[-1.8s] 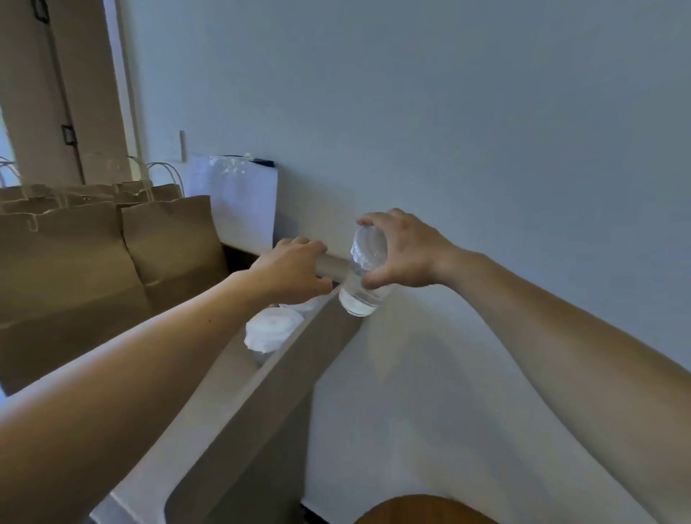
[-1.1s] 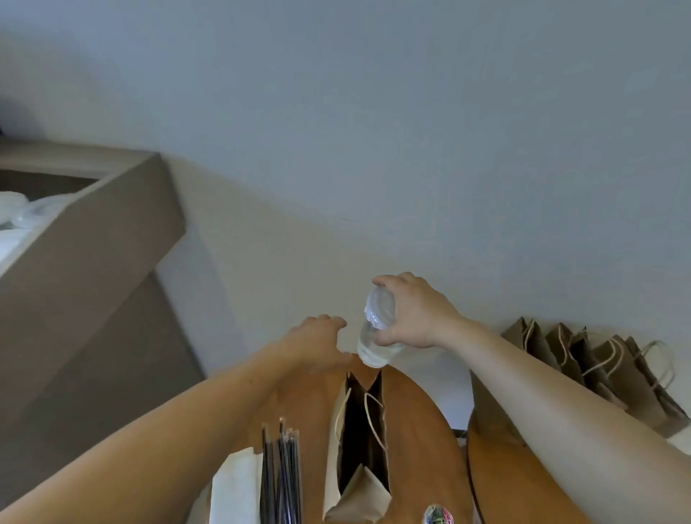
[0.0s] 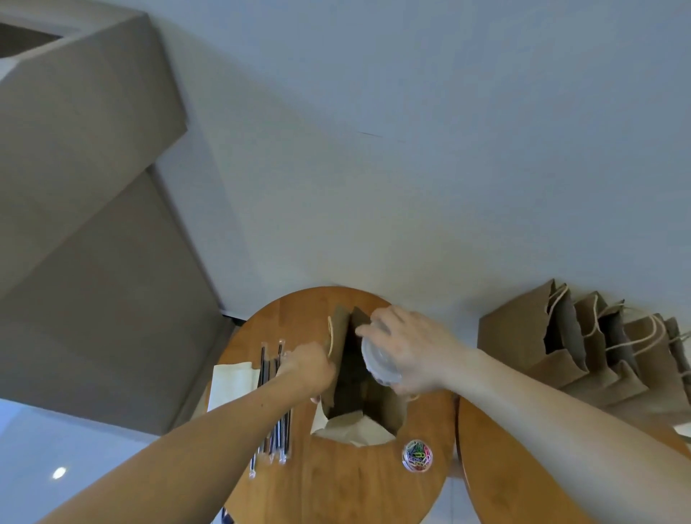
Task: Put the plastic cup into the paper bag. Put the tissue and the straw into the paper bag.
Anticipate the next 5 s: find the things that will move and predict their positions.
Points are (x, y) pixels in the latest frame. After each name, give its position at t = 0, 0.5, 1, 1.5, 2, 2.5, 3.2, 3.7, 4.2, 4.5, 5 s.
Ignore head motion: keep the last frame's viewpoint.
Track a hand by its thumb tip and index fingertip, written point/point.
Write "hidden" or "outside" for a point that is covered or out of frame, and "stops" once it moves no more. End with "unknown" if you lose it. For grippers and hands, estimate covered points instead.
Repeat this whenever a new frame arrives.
clear lidded plastic cup: (380, 360) (360, 378) (356, 382) (351, 387) (347, 391) stops
white folded tissue: (232, 387) (232, 387) (232, 387) (232, 387) (232, 387) (232, 387) (222, 402) (225, 387) (230, 378) (231, 380) (238, 331)
wrapped black straw: hidden hidden hidden hidden hidden hidden hidden hidden (276, 397) (278, 395) (250, 340)
left hand: (325, 369)/(321, 379) (324, 369)/(324, 383) (317, 376)/(315, 383) (316, 373)/(314, 375) (283, 361)/(288, 342) (210, 376)/(207, 359) (208, 382)/(206, 372) (220, 376)/(211, 368) (234, 375)/(233, 376) (235, 373)/(235, 374) (241, 332)/(249, 325)
right hand: (389, 380)/(358, 325) (357, 403)/(364, 352) (340, 401)/(340, 364) (331, 405)/(340, 354) (318, 301)/(309, 290) (240, 382)/(245, 386) (248, 397)/(253, 397) (237, 388)/(242, 387) (275, 402)/(280, 408) (285, 399)/(282, 409) (252, 344)/(253, 348)

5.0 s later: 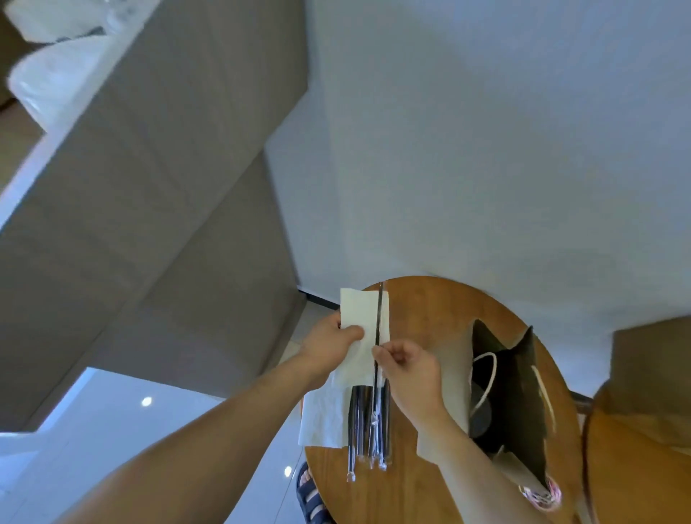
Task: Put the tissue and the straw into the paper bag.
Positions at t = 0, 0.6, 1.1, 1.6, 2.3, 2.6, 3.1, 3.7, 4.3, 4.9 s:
brown paper bag: (494, 408) (494, 408) (494, 408) (487, 427) (496, 410) (498, 405) (490, 413) (484, 409) (491, 413) (495, 400)
white folded tissue: (363, 336) (432, 317) (571, 285) (519, 328) (470, 400) (465, 401) (494, 413) hidden hidden hidden
wrapped black straw: (378, 348) (437, 326) (584, 300) (528, 343) (481, 417) (466, 408) (486, 414) hidden hidden hidden
left hand: (359, 334)/(365, 325) (432, 297)/(432, 292) (523, 277)/(514, 259) (487, 413)/(466, 411) (458, 402)/(450, 411) (450, 402)/(442, 421) (480, 408)/(467, 414) (538, 447)/(524, 431) (500, 384)/(490, 398) (497, 361)/(493, 366)
right hand: (373, 348)/(376, 355) (426, 318)/(458, 294) (536, 284)/(548, 285) (524, 335)/(514, 326) (474, 396)/(472, 396) (458, 394)/(463, 394) (523, 353)/(522, 324) (520, 366)/(488, 384) (535, 378)/(528, 356) (602, 392)/(600, 390)

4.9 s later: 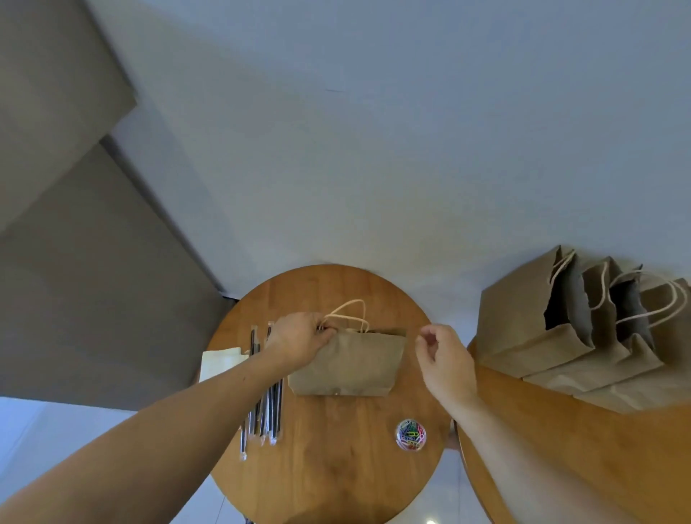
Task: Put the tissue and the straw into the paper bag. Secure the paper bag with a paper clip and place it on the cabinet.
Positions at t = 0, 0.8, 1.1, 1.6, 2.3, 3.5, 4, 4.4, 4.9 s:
brown paper bag: (348, 362) (361, 351) (361, 352) (359, 353) (355, 353) (332, 371) (329, 369) stops
right hand: (419, 338)/(417, 336) (410, 440)/(405, 439) (406, 441)/(407, 440) (403, 432)/(405, 432) (384, 411)/(383, 410) (334, 339)/(343, 336) (337, 333)/(337, 321) (332, 344)/(330, 328) (340, 329)/(331, 322)

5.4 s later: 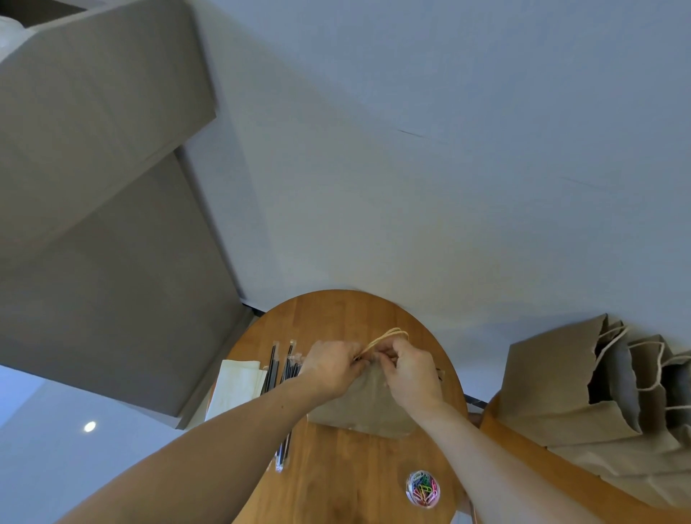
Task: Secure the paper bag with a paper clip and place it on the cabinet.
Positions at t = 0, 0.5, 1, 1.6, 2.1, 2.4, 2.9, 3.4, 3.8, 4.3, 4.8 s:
brown paper bag: (365, 400) (365, 399) (365, 399) (369, 396) (368, 396) (344, 393) (43, 489) hidden outside outside outside
small paper clip: (374, 358) (369, 363) (366, 367) (371, 370) (365, 367) (342, 348) outside hidden hidden outside outside
left hand: (365, 356)/(362, 363) (363, 357)/(359, 364) (364, 361)/(357, 368) (321, 384)/(319, 368) (309, 380)/(311, 393) (277, 377)/(287, 367) outside unknown
right hand: (376, 354)/(373, 352) (371, 363)/(376, 358) (367, 366)/(368, 355) (411, 397)/(427, 359) (413, 375)/(419, 388) (396, 354)/(395, 358) (186, 325)/(196, 333) unknown

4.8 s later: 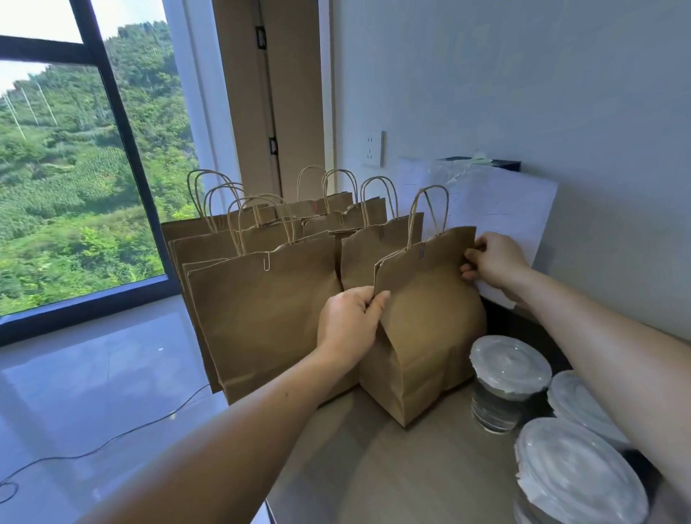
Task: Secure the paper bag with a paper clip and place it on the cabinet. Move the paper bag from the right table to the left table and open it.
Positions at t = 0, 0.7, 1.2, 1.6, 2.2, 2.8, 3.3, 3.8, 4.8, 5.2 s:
left hand: (384, 292)/(373, 320) (391, 320)/(364, 302) (495, 512)/(460, 433) unknown
right hand: (471, 251)/(469, 254) (456, 287)/(475, 270) outside/(634, 465) unknown

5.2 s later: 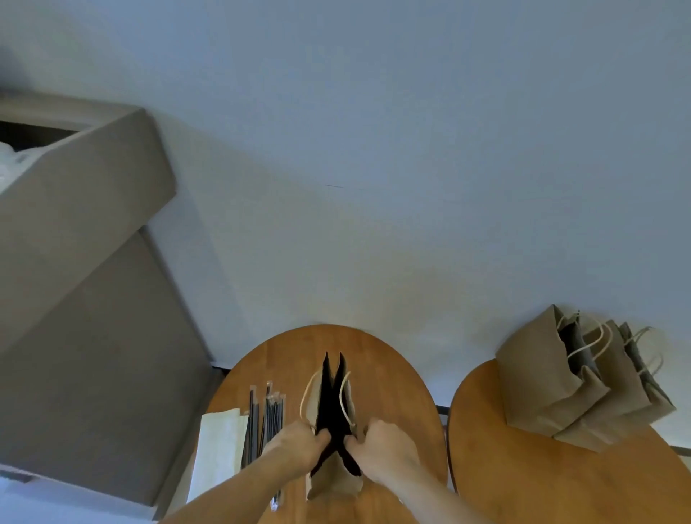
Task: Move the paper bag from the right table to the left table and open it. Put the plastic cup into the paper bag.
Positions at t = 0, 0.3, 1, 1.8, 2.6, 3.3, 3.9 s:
brown paper bag: (333, 430) (339, 421) (322, 403) stops
clear lidded plastic cup: outside outside outside outside outside outside (279, 193)
left hand: (330, 427)/(321, 446) (300, 424)/(303, 430) (283, 422)/(282, 390) (46, 157)/(42, 116) outside outside (231, 190)/(235, 148)
right hand: (345, 436)/(363, 446) (370, 425)/(371, 431) (363, 392)/(360, 362) (115, 164)/(123, 138) outside outside (249, 190)/(275, 126)

